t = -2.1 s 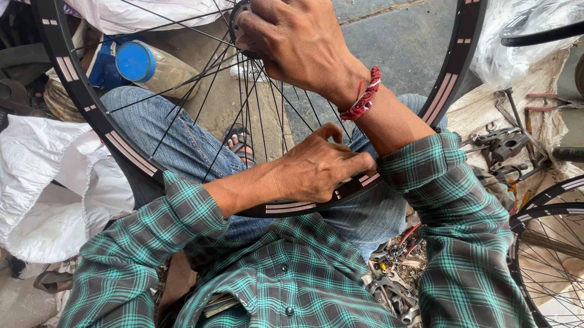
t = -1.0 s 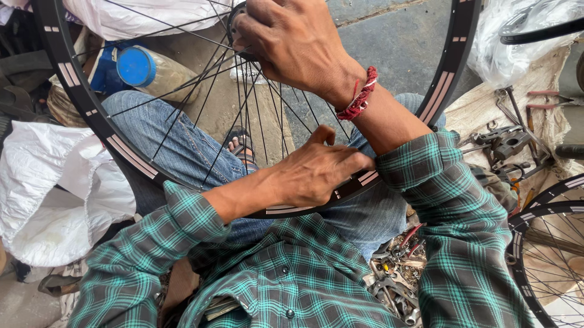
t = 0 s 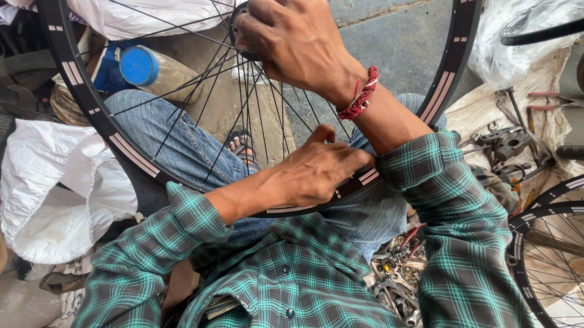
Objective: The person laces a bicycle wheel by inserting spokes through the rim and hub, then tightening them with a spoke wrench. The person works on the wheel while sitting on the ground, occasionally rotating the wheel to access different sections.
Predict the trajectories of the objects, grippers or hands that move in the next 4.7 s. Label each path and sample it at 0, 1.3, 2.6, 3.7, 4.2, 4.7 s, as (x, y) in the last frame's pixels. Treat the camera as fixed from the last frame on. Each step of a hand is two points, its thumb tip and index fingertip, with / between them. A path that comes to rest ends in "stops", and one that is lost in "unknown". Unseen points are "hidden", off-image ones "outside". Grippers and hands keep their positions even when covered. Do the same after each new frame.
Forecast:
black spoked bicycle wheel: (255, 29) (257, 30) (263, 45) (276, 39) (272, 39) (273, 47)
left hand: (334, 177)/(370, 165) (345, 175)/(370, 171) (310, 169)/(331, 155) (309, 174)/(316, 170) (324, 174)/(330, 166) (339, 163)/(331, 158)
right hand: (256, 45)/(252, 32) (256, 46)/(252, 33) outside (421, 152)/(418, 152) (422, 132)/(422, 129) (422, 122)/(421, 123)

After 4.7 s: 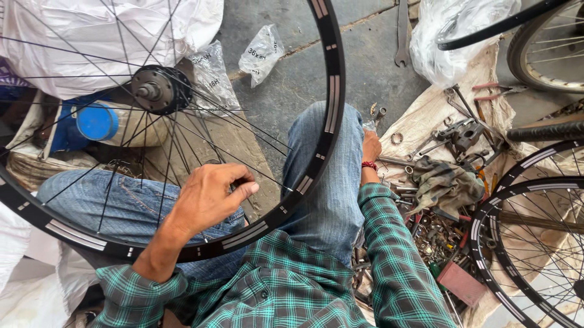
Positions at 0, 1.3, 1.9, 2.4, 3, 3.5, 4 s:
black spoked bicycle wheel: (158, 89) (163, 85) (157, 84) (158, 83) (160, 83) (182, 74) (179, 86)
left hand: (254, 187)/(248, 182) (255, 172)/(260, 183) (256, 179)/(258, 184) (257, 183)/(258, 184) (249, 195)/(258, 177) (255, 193)/(259, 189) (264, 188)/(265, 185)
right hand: (360, 124)/(361, 126) (270, 195)/(284, 179) (287, 194)/(299, 197) (284, 197)/(294, 202) (352, 148)/(365, 163) (330, 25)/(340, 23) outside

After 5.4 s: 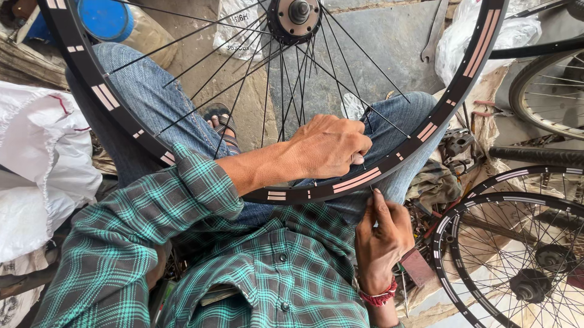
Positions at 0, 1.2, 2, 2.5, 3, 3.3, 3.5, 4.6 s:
black spoked bicycle wheel: (295, 15) (290, 17) (292, 16) (297, 17) (293, 13) (294, 11) (297, 14) (302, 25)
loose black spoke used as a tool: (373, 192) (372, 197) (373, 201) (375, 203) (372, 198) (372, 202) (374, 206) hidden
left hand: (360, 162)/(355, 154) (370, 171)/(388, 148) (379, 168)/(387, 142) (375, 155)/(383, 137) (361, 159)/(382, 146) (369, 168)/(386, 148) (370, 172)/(387, 149) (385, 191)/(392, 156)
right hand: (372, 200)/(378, 190) (373, 205)/(374, 189) (372, 212)/(374, 196) (373, 212)/(372, 196) (378, 211)/(371, 201) (373, 216)/(370, 209) (372, 221)/(375, 214) (512, 109)/(525, 91)

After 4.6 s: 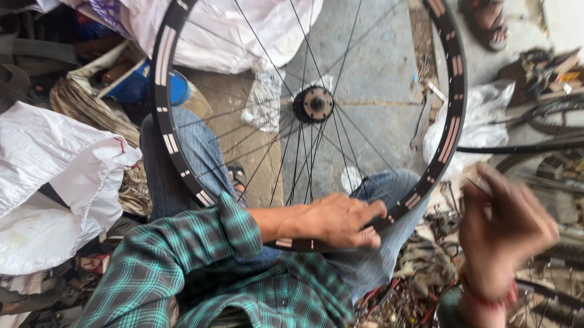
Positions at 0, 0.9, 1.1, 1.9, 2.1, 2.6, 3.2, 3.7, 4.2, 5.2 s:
black spoked bicycle wheel: (314, 105) (347, 93) (399, 72) (346, 85) (339, 88) (335, 86) (334, 85) (334, 83) (325, 88) (312, 89)
left hand: (373, 244)/(380, 214) (349, 249)/(378, 222) (309, 220)/(321, 213) (201, 148)/(213, 131) (284, 159)/(287, 143) (308, 137)/(302, 133) (314, 106)/(315, 99) (321, 125)/(319, 123) (319, 136)/(318, 137) (312, 168)/(310, 156)

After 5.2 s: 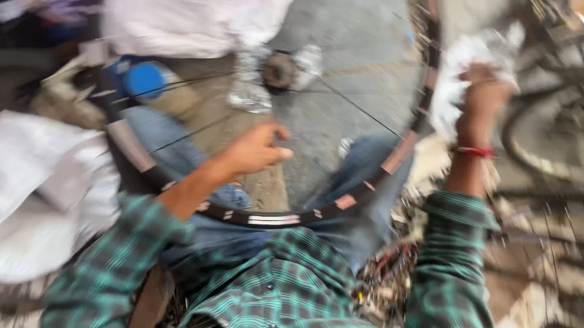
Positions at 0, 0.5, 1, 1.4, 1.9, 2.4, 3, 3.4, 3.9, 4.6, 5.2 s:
black spoked bicycle wheel: (279, 71) (274, 71) (277, 77) (278, 80) (288, 72) (291, 73) (294, 79) (292, 81) (293, 85) stops
loose black spoke used as a tool: hidden hidden hidden hidden hidden hidden hidden (371, 178) (366, 182) (363, 190) (358, 190)
left hand: (289, 155)/(287, 143) (276, 151)/(276, 134) (281, 156)/(279, 139) (274, 151)/(264, 121) (283, 141)/(284, 143) (294, 147)/(302, 154) (296, 142)/(294, 155) (298, 145)/(298, 155) (299, 148)/(297, 159) (301, 144)/(296, 163) (299, 149)/(300, 157)
right hand: (459, 77)/(455, 80) (389, 172)/(390, 169) (377, 170)/(375, 170) (379, 170)/(379, 173) (456, 175)/(460, 167) (311, 160)/(307, 122) (321, 155)/(345, 139) (328, 159)/(340, 171) (320, 161)/(333, 169) (318, 165)/(331, 176) (312, 168)/(329, 166)

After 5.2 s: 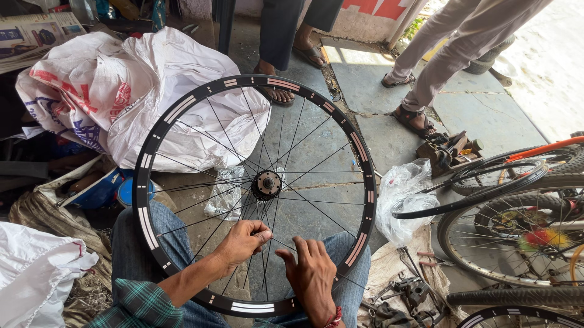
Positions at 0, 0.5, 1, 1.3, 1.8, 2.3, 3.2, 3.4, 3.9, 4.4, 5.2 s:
black spoked bicycle wheel: (266, 185) (267, 186) (264, 183) (263, 178) (256, 180) (249, 172) (247, 178) (246, 177) (246, 178) stops
loose black spoke used as a tool: (321, 264) (315, 259) hidden hidden hidden hidden (301, 314) (285, 311) (273, 315) (303, 308) (302, 296)
small silver spoke nipple: (272, 239) hidden hidden hidden hidden hidden (294, 305) (277, 304) (265, 309) (301, 297) hidden
left hand: (270, 234)/(272, 241) (273, 235)/(274, 241) (271, 239)/(274, 236) (270, 237)/(277, 232) (279, 236)/(280, 229) (278, 234)/(272, 225) (281, 233)/(275, 226) (278, 233)/(272, 226) stops
right hand: (282, 249)/(296, 246) (281, 253)/(295, 230) (348, 155)/(362, 166) (345, 136)/(360, 147) (330, 119)/(345, 122) (359, 260)/(356, 264) (302, 320)/(304, 311) (287, 320)/(288, 308) (276, 322)/(273, 311) (304, 315)/(306, 309) (301, 300)/(303, 295)

